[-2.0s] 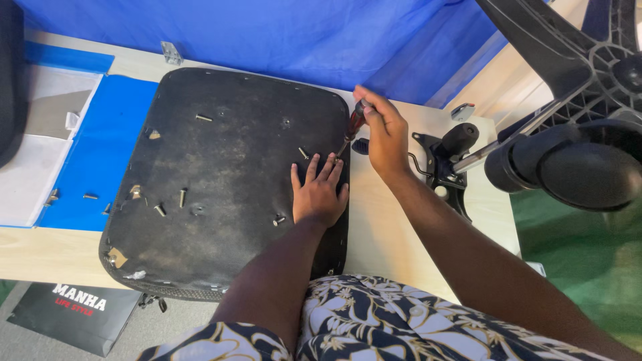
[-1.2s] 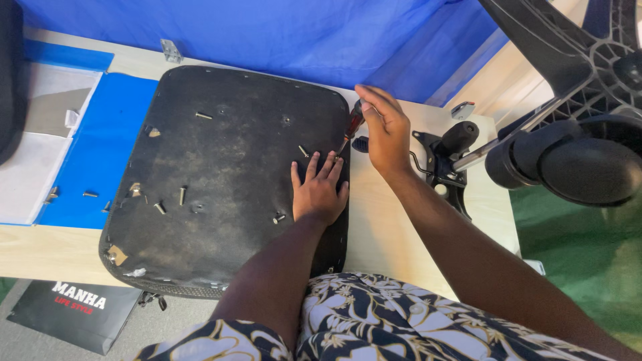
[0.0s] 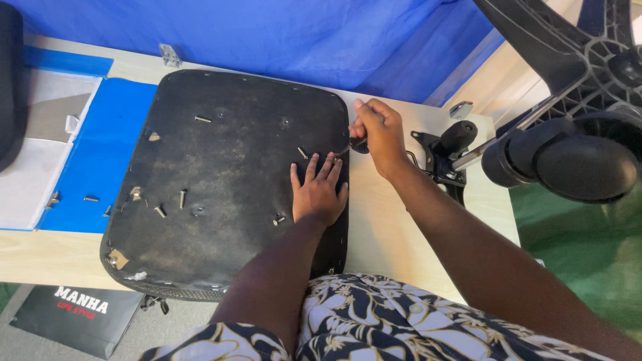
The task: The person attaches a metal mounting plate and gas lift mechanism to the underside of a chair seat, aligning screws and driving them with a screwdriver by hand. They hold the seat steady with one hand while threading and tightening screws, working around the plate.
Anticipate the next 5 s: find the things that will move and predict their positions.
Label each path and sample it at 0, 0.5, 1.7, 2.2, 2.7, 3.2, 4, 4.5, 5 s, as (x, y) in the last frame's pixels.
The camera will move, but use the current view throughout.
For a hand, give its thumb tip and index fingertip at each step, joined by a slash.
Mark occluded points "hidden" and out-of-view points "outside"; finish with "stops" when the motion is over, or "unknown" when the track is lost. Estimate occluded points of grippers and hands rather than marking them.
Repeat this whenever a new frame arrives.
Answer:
right hand: (358, 101)/(362, 121) (388, 86)/(378, 109) (349, 130)/(365, 126) (358, 145)/(362, 134) (357, 143)/(377, 141) (354, 149)/(372, 135) (357, 149)/(374, 137) (351, 148)/(370, 137) (353, 147)/(372, 152)

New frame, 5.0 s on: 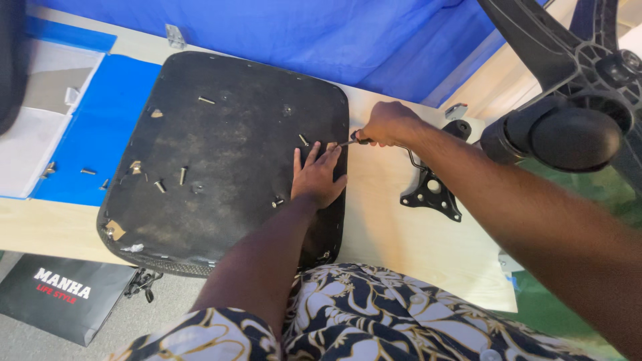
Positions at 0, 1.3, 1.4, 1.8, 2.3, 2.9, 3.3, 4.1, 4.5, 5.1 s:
screwdriver with red and black handle: (356, 138) (362, 182) (361, 182) (357, 179) (354, 180) (360, 178) (372, 170) (319, 165) (327, 169) (330, 167)
wheeled chair base with gas lift and mounting plate: (527, 118) (527, 118) (527, 118) (527, 118) (527, 118) (527, 118) (527, 118) (527, 118) (487, 127) (504, 129)
left hand: (344, 178)/(336, 147) (330, 184)/(331, 182) (332, 184)/(332, 182) (331, 188)/(332, 183) (333, 192)/(332, 187) (335, 189)/(333, 186) (336, 186)/(333, 183) (324, 166)/(328, 175) (337, 171)/(326, 179) (344, 170)/(330, 179)
right hand: (358, 137)/(376, 144) (361, 188)/(381, 186) (362, 188)/(382, 185) (358, 187)/(378, 180) (355, 180)/(383, 171) (357, 172)/(378, 182) (372, 166)/(391, 181) (370, 178)/(373, 173) (459, 126)/(492, 125) (466, 132)/(484, 131)

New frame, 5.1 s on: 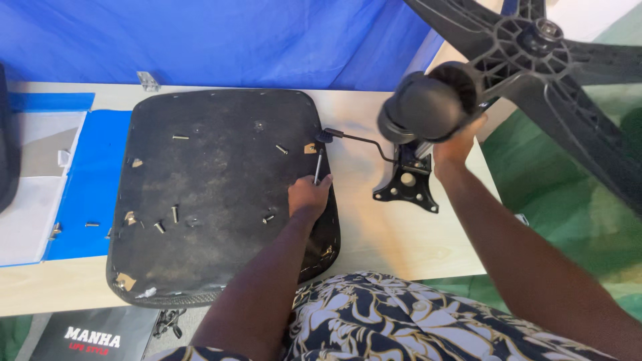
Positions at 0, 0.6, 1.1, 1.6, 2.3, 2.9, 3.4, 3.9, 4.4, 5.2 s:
screwdriver with red and black handle: (317, 174) (321, 174) (318, 174) (307, 167) (223, 179) (196, 190) (189, 196) (183, 199) (184, 206) (193, 200)
wheeled chair base with gas lift and mounting plate: (471, 110) (466, 129) (477, 130) (446, 70) (185, 44) (155, 62) (177, 73) (185, 92) (188, 112) (188, 112)
left hand: (331, 176)/(320, 186) (332, 178)/(323, 186) (325, 176)/(319, 186) (317, 157)/(313, 173) (245, 182)/(241, 191) (222, 198)/(216, 198) (215, 200)/(208, 207) (209, 205)/(194, 209) (203, 209)/(200, 205) (209, 208)/(204, 198)
right hand: (446, 113)/(465, 108) (431, 133)/(436, 140) (438, 140)/(449, 142) (410, 96)/(418, 98) (233, 58)/(242, 66) (212, 74)/(223, 77) (219, 81)/(228, 86) (221, 91)/(229, 94) (277, 132)/(277, 124) (300, 180)/(288, 182)

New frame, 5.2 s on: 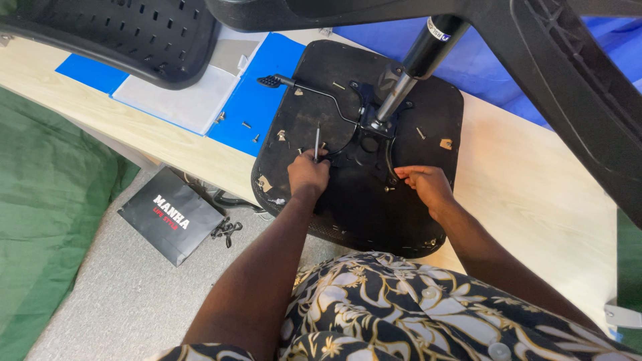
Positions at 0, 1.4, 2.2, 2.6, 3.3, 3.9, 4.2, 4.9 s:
screwdriver with red and black handle: (316, 150) (315, 151) (321, 139) (324, 139) (332, 174) (311, 153) (307, 148) (351, 136)
left hand: (326, 162)/(324, 153) (324, 163)/(323, 155) (329, 145)/(322, 141) (328, 151)/(321, 154) (340, 185)/(334, 182) (322, 168)/(317, 161) (321, 160)/(316, 158) (335, 123)/(351, 126)
right hand: (410, 174)/(397, 172) (404, 181)/(394, 176) (366, 186)/(368, 183) (367, 180)/(368, 178) (347, 181)/(346, 183) (331, 163)/(338, 163) (328, 153)/(337, 158) (371, 152)/(379, 136)

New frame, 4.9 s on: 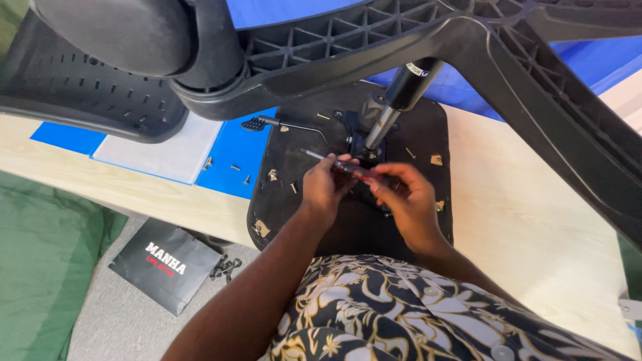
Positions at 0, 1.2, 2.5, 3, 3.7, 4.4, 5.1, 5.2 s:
screwdriver with red and black handle: (349, 168) (363, 164) (339, 162) stops
left hand: (330, 156)/(346, 157) (327, 193)/(320, 188) stops
right hand: (372, 184)/(377, 167) (376, 153)/(381, 141) (341, 157)/(336, 134) (349, 155)/(347, 135) (353, 151)/(346, 129) (352, 150)/(345, 129) (352, 151)/(345, 129) (347, 152)/(343, 128)

